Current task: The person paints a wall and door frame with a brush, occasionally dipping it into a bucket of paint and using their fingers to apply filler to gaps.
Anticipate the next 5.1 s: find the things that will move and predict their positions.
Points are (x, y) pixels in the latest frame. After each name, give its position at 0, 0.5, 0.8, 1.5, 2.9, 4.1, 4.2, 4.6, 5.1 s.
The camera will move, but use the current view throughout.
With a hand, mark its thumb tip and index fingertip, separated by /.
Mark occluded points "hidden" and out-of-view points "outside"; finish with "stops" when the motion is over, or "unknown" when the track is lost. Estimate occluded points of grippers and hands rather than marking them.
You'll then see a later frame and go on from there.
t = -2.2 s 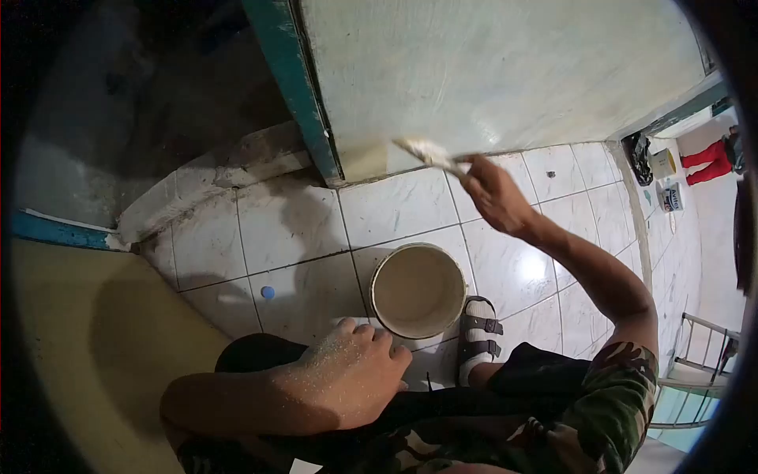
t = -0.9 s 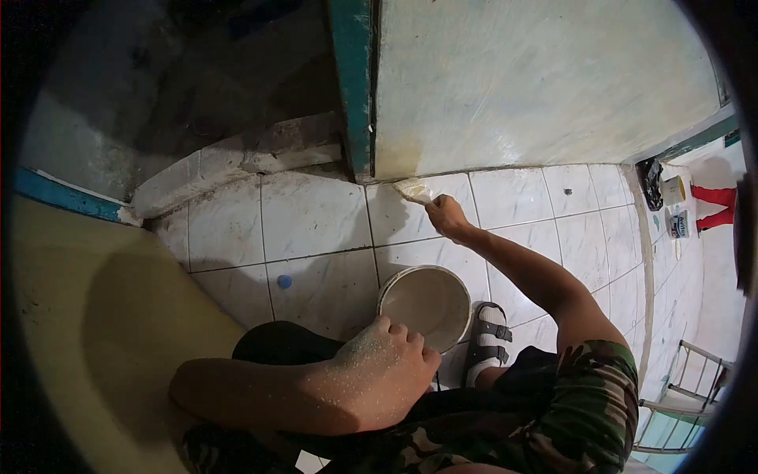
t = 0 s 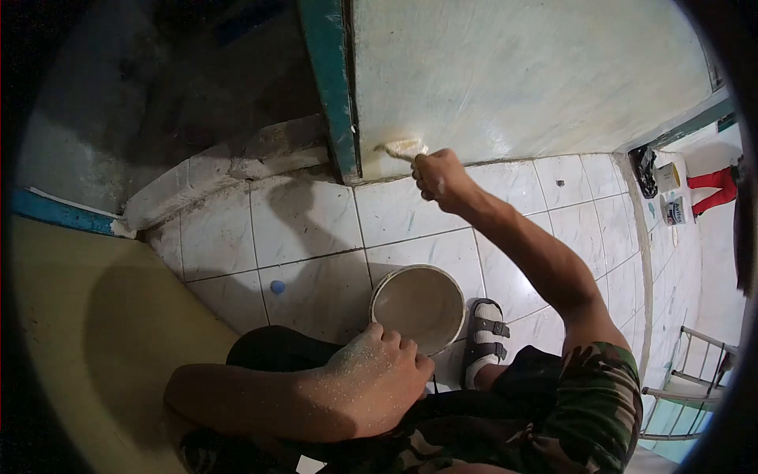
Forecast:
paint-covered wooden paintbrush: (411, 153) (416, 186) (393, 191) (404, 131) (502, 77) (469, 149) (491, 120) hidden (493, 173)
left hand: (405, 396)/(406, 363) (416, 387)/(408, 360) (410, 387)/(405, 357) (395, 399)/(399, 370) (426, 401)/(417, 372) (435, 398)/(425, 362) (434, 395)/(421, 369) (431, 392)/(419, 368) (440, 388)/(426, 362)
right hand: (415, 161)/(417, 172) (420, 199)/(424, 210) (391, 200)/(396, 203) (409, 147)/(414, 156) (509, 99)/(515, 116) (470, 166)/(475, 165) (493, 129)/(497, 136) unknown

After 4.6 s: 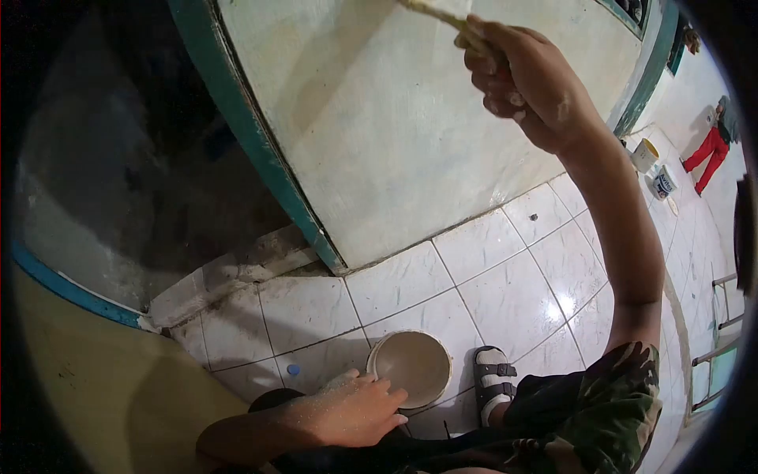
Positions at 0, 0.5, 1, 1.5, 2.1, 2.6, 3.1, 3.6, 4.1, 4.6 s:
paint-covered wooden paintbrush: (448, 18) (446, 235) (433, 241) outside (365, 197) outside (356, 196) (430, 30) (430, 61) (457, 283)
left hand: (400, 418)/(391, 402) (406, 413)/(395, 396) (402, 413)/(393, 397) (394, 416)/(386, 400) (391, 430)/(389, 407) (379, 433)/(378, 407) (373, 432)/(371, 411) (381, 424)/(381, 401) (383, 425)/(379, 406) (410, 393)/(407, 378)
right hand: (474, 22)/(472, 56) (449, 242)/(456, 256) (445, 246)/(450, 256) outside/(346, 41) (376, 212)/(381, 227) outside/(266, 2) (375, 213)/(372, 231) (478, 24)/(467, 50) (457, 86)/(444, 103) (476, 292)/(482, 290)

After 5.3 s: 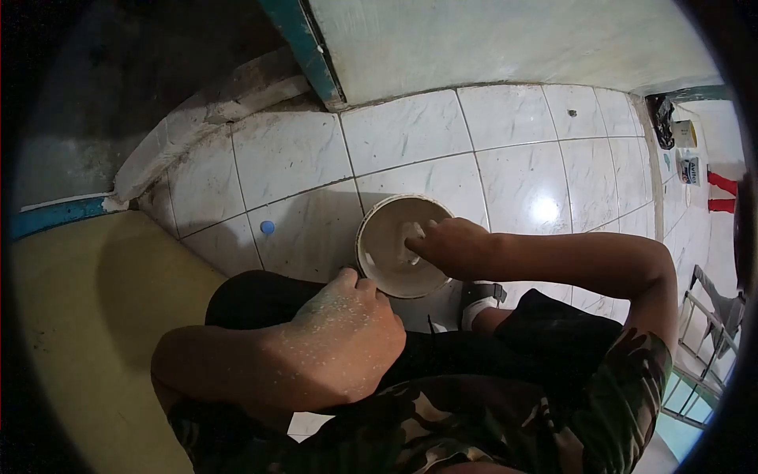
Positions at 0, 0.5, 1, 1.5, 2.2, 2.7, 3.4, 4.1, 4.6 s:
paint-covered wooden paintbrush: (412, 241) (397, 235) (397, 232) (420, 237) (469, 230) (450, 194) (381, 124) (368, 104) (380, 126)
left hand: (387, 357)/(364, 325) (346, 366)/(345, 336) (347, 365)/(346, 332) (362, 362)/(352, 330) (379, 354)/(374, 324) (384, 360)/(376, 328) (370, 360)/(364, 321) (356, 368)/(353, 330) (363, 365)/(357, 326)
right hand: (439, 259)/(417, 243) (419, 257)/(407, 245) (415, 255)/(406, 245) (455, 241)/(459, 233) (504, 227)/(497, 228) (487, 198)/(481, 207) (387, 141)/(383, 144) (369, 120)/(369, 131) (380, 143)/(379, 149)

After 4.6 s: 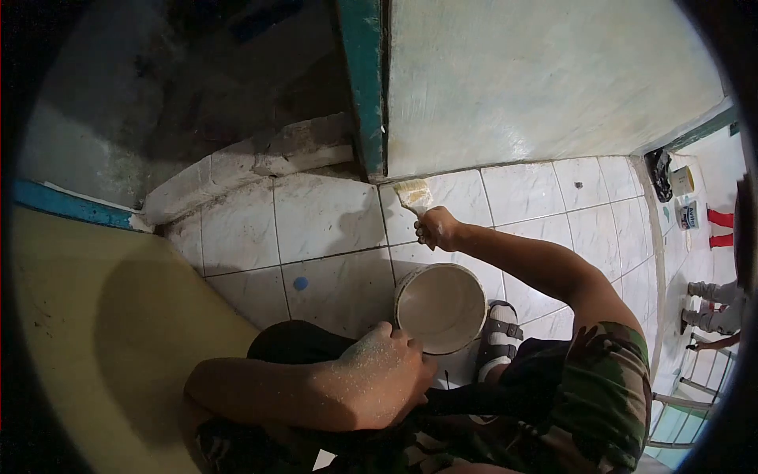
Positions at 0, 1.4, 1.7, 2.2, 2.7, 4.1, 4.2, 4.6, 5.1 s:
paint-covered wooden paintbrush: (418, 201) (413, 165) (429, 139) (420, 140) (410, 183) (450, 153) (445, 166) (442, 193) (458, 157)
left hand: (419, 398)/(412, 368) (418, 408)/(412, 376) (422, 411)/(414, 378) (418, 403)/(412, 371) (418, 387)/(412, 356) (431, 383)/(421, 353) (431, 382)/(421, 351) (429, 380)/(420, 350) (430, 389)/(421, 357)
right hand: (417, 217)/(416, 223) (409, 179)/(412, 189) (426, 155)/(428, 170) (417, 164)/(421, 164) (410, 198)/(411, 200) (450, 170)/(450, 173) (445, 184)/(445, 187) (445, 207)/(443, 211) (463, 172)/(460, 178)

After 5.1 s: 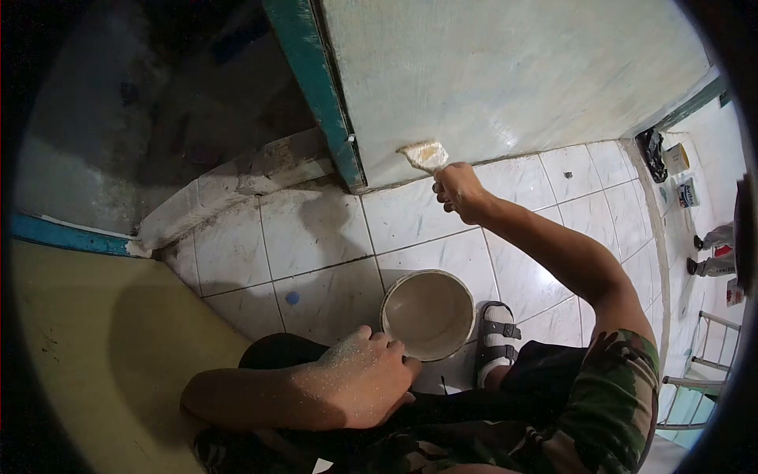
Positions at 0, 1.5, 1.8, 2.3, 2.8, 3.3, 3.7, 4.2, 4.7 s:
paint-covered wooden paintbrush: (431, 160) (428, 168) (464, 104) (476, 98) (448, 185) (511, 109) (603, 30) (517, 184) (560, 175)
left hand: (406, 399)/(398, 367) (408, 383)/(400, 354) (421, 386)/(410, 360) (439, 384)/(425, 358) (440, 382)/(422, 352) (442, 382)/(425, 356) (448, 372)/(431, 349) (462, 359)/(440, 336) (454, 355)/(437, 332)
right hand: (437, 175)/(435, 181) (434, 183)/(436, 191) (476, 119)/(477, 138) (478, 120)/(477, 125) (451, 196)/(451, 198) (516, 126)/(521, 137) (605, 49)/(596, 63) (521, 195)/(523, 204) (565, 189)/(565, 192)

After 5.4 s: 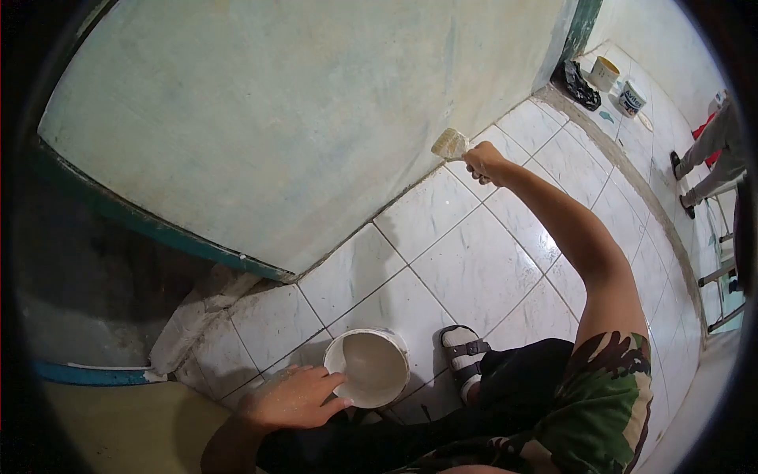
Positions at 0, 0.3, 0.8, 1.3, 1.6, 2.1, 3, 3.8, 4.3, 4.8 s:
paint-covered wooden paintbrush: (457, 149) (463, 100) (526, 42) (347, 311) (358, 366) (364, 372) (345, 376) (369, 324) (357, 131) (426, 173)
left hand: (347, 403)/(342, 383) (350, 402)/(340, 384) (352, 393)/(340, 380) (349, 442)/(332, 429) (362, 457)/(346, 446) (359, 463)/(341, 452) (364, 461)/(344, 453) (321, 402)/(303, 396) (322, 399)/(303, 396) (328, 387)/(311, 385)
right hand: (469, 158)/(470, 166) (477, 109)/(481, 118) (510, 23)/(508, 37) (364, 295)/(367, 290) (375, 350)/(366, 351) (389, 373)/(380, 373) (360, 363)/(347, 358) (396, 311)/(402, 322) (406, 128)/(395, 152) (441, 180)/(441, 192)

